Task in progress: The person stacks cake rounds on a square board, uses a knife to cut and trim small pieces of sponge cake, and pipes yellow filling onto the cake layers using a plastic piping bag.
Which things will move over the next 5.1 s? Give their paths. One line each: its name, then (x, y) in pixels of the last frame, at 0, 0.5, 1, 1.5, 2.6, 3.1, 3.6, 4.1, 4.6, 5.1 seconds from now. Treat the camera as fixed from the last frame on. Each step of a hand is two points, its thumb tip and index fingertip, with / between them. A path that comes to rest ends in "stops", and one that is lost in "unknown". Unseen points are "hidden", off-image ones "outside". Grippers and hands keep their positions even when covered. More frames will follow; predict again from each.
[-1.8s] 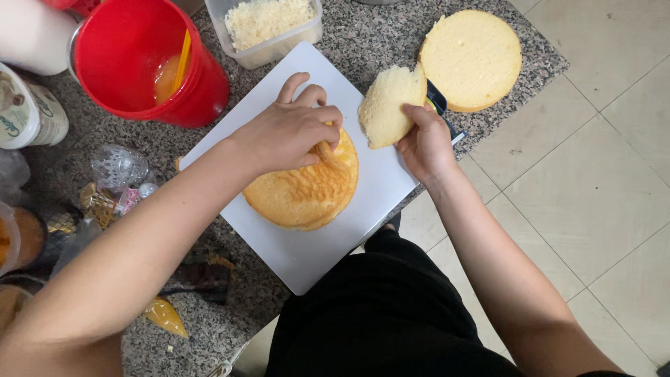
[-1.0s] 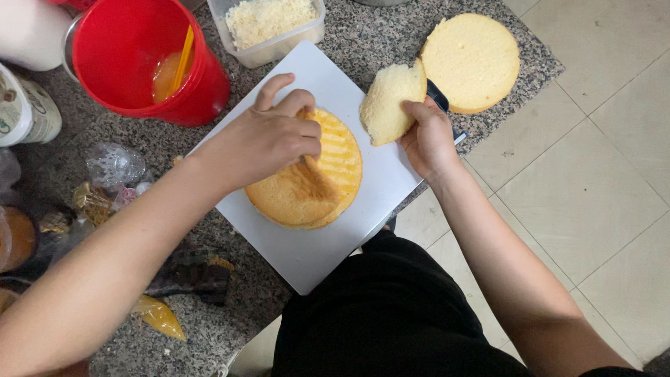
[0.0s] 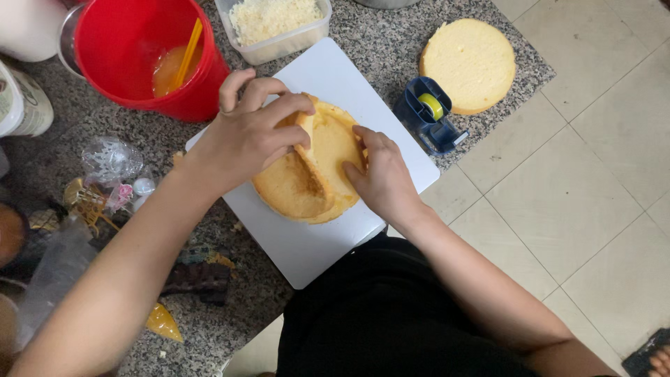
sponge cake slice: (337, 152) (341, 147) (359, 137) hidden hidden hidden hidden hidden hidden hidden
left hand: (298, 145)/(297, 148) (309, 144)/(312, 145) (333, 146)/(337, 147) (343, 161)/(365, 139) (319, 215)/(331, 185) (341, 200)/(341, 162) (359, 209)/(333, 167) (363, 183)/(336, 145) (254, 237)/(233, 219) (253, 207)/(246, 188)
right hand: (347, 164)/(358, 126) (345, 159)/(356, 138) (359, 167)/(364, 153) (391, 181)/(389, 160) (388, 164)/(382, 149) (389, 163)/(382, 149) (388, 162)/(380, 146) (393, 165)/(383, 150) (402, 154)/(396, 138) (327, 162)/(283, 151)

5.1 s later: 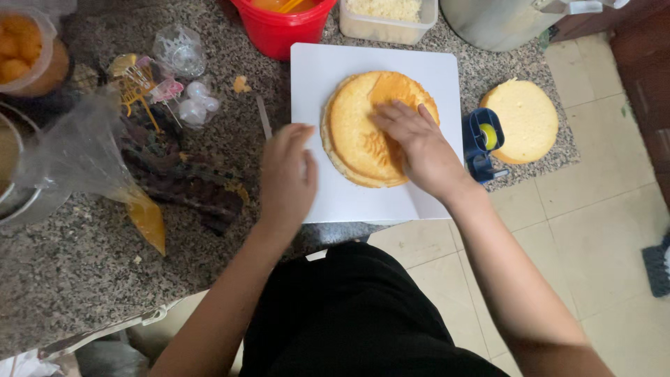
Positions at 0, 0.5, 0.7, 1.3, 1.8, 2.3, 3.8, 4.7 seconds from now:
round layered sponge cake: (379, 128) (371, 129) (374, 131) (380, 138) (389, 141) stops
left hand: (309, 153)/(312, 133) (357, 155)/(353, 126) (364, 171)/(362, 138) (386, 186)/(387, 157) (392, 186)/(395, 161) (397, 179)/(397, 158) (363, 144)/(361, 136) (374, 136)/(371, 139)
right hand: (400, 145)/(373, 115) (411, 145)/(389, 117) (429, 166)/(399, 145) (433, 155)/(414, 127) (446, 171)/(431, 142) (414, 183)/(412, 169) (432, 156)/(437, 156) (425, 149)/(429, 149)

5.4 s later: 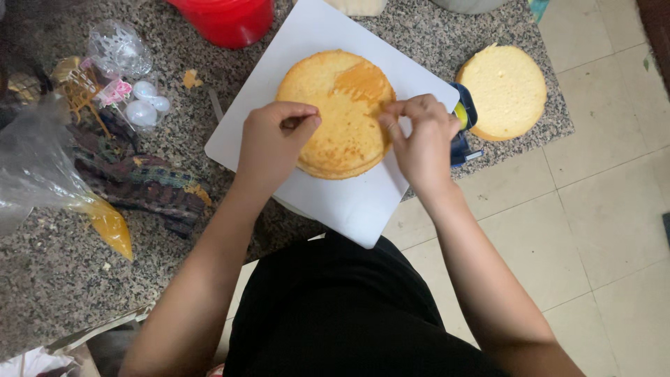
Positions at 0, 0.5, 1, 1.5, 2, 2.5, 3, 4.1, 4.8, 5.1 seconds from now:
left hand: (318, 118)/(315, 111) (332, 94)/(324, 89) (327, 69)/(322, 68) (343, 77)/(336, 77) (327, 85)/(322, 77) (341, 92)/(337, 88) (354, 99)/(352, 72) (349, 115)/(346, 108) (329, 98)/(331, 94) (334, 100)/(333, 90)
right hand: (383, 117)/(389, 112) (355, 99)/(363, 94) (354, 95)/(360, 90) (378, 87)/(385, 85) (352, 84)/(359, 70) (364, 98)/(371, 93) (371, 99)/(376, 89) (377, 122)/(379, 114) (373, 108)/(376, 103) (392, 105)/(397, 97)

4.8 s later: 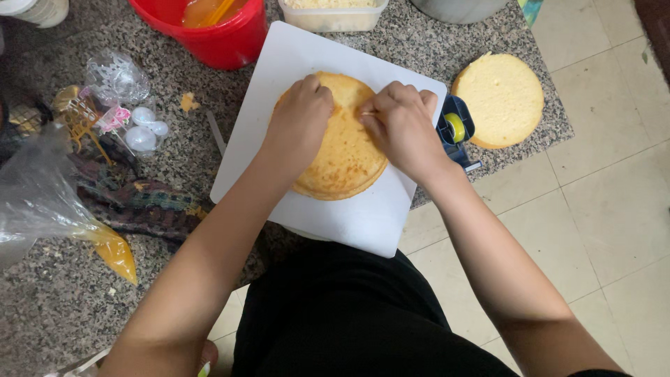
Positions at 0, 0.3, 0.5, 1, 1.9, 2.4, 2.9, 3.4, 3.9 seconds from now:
clump of cake crust scraps: hidden hidden hidden hidden (301, 170) (292, 160) (283, 150) hidden hidden
left hand: (320, 112)/(321, 108) (324, 115)/(323, 105) (328, 108)/(329, 99) (350, 107)/(348, 104) (312, 173)/(307, 165) (340, 182)/(335, 177) (296, 154)/(289, 148) (307, 161)/(305, 157) (321, 124)/(321, 122)
right hand: (364, 121)/(366, 115) (382, 117)/(387, 109) (373, 122)/(376, 111) (367, 118)/(372, 115) (351, 179)/(357, 171) (354, 172)/(360, 167) (346, 174)/(349, 170) (338, 169)/(344, 166) (350, 150)/(353, 145)

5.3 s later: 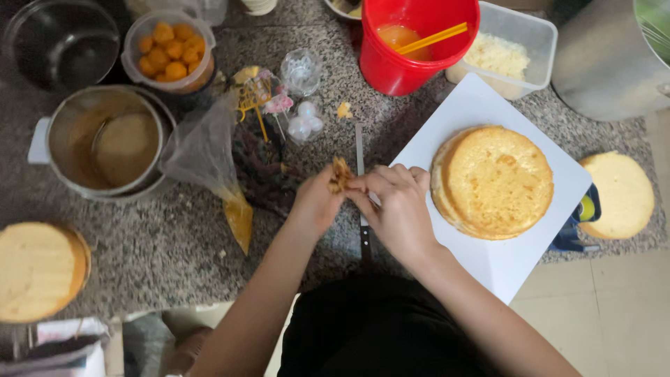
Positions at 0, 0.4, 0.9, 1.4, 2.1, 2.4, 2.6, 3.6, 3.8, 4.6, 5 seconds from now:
piping bag with yellow filling: (218, 170) (218, 170) (218, 170) (218, 170) (218, 170) (218, 170) (218, 170) (241, 185) (225, 208) outside outside
dark patterned cloth: (267, 178) (267, 178) (287, 196) (281, 203) (286, 230) (354, 298) (356, 289) (152, 258) (148, 270) stops
clump of cake crust scraps: (339, 175) (357, 108) (345, 118) stops
left hand: (328, 166)/(343, 167) (348, 90)/(358, 97) (294, 199)/(286, 179) (274, 207)/(266, 193) (286, 253)/(272, 222) (345, 318)/(334, 271) (323, 336)/(339, 307) (171, 274)/(139, 251) (200, 261)/(177, 228) outside outside
right hand: (351, 196)/(353, 187) (388, 192)/(390, 191) (321, 226)/(323, 218) (327, 204)/(329, 203) (341, 270)/(332, 254) (354, 273)/(349, 249) (379, 259)/(369, 247) (227, 196)/(269, 173) (223, 221)/(235, 223) outside outside

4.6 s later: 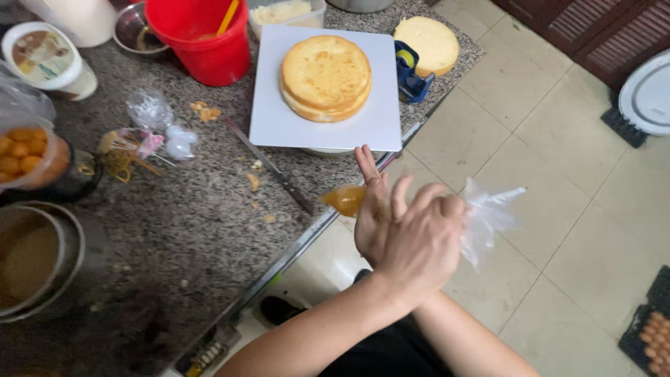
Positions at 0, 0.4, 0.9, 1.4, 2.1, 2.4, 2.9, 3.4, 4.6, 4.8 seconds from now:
round layered sponge cake: (326, 76) (326, 76) (326, 76) (311, 73) (313, 80) (317, 78) (321, 80) (317, 91) (308, 88) (307, 86)
white square cake board: (326, 89) (326, 89) (321, 78) (315, 75) (315, 83) (320, 83) (322, 85) (317, 92) (311, 87) (310, 85)
piping bag with yellow filling: (419, 209) (481, 126) (461, 42) (424, 25) (433, 22) (436, 21) (437, 21) (439, 19) (429, 18) (427, 16)
left hand: (461, 216)/(456, 216) (480, 190)/(475, 130) (334, 144)/(332, 144) (330, 146)/(328, 145) (273, 172)/(275, 166) (288, 175)/(306, 166) (264, 161)/(288, 154) (243, 170)/(241, 171) (262, 162)/(246, 172) (264, 160)/(247, 172)
right hand: (369, 181)/(360, 149) (466, 108)/(431, 93) (457, 25)/(434, 51) (409, 13)/(399, 47) (417, 8)/(410, 41) (419, 9)/(414, 42) (420, 12)/(416, 43) (420, 10)/(417, 40) (411, 6)/(406, 37) (410, 3)/(404, 35)

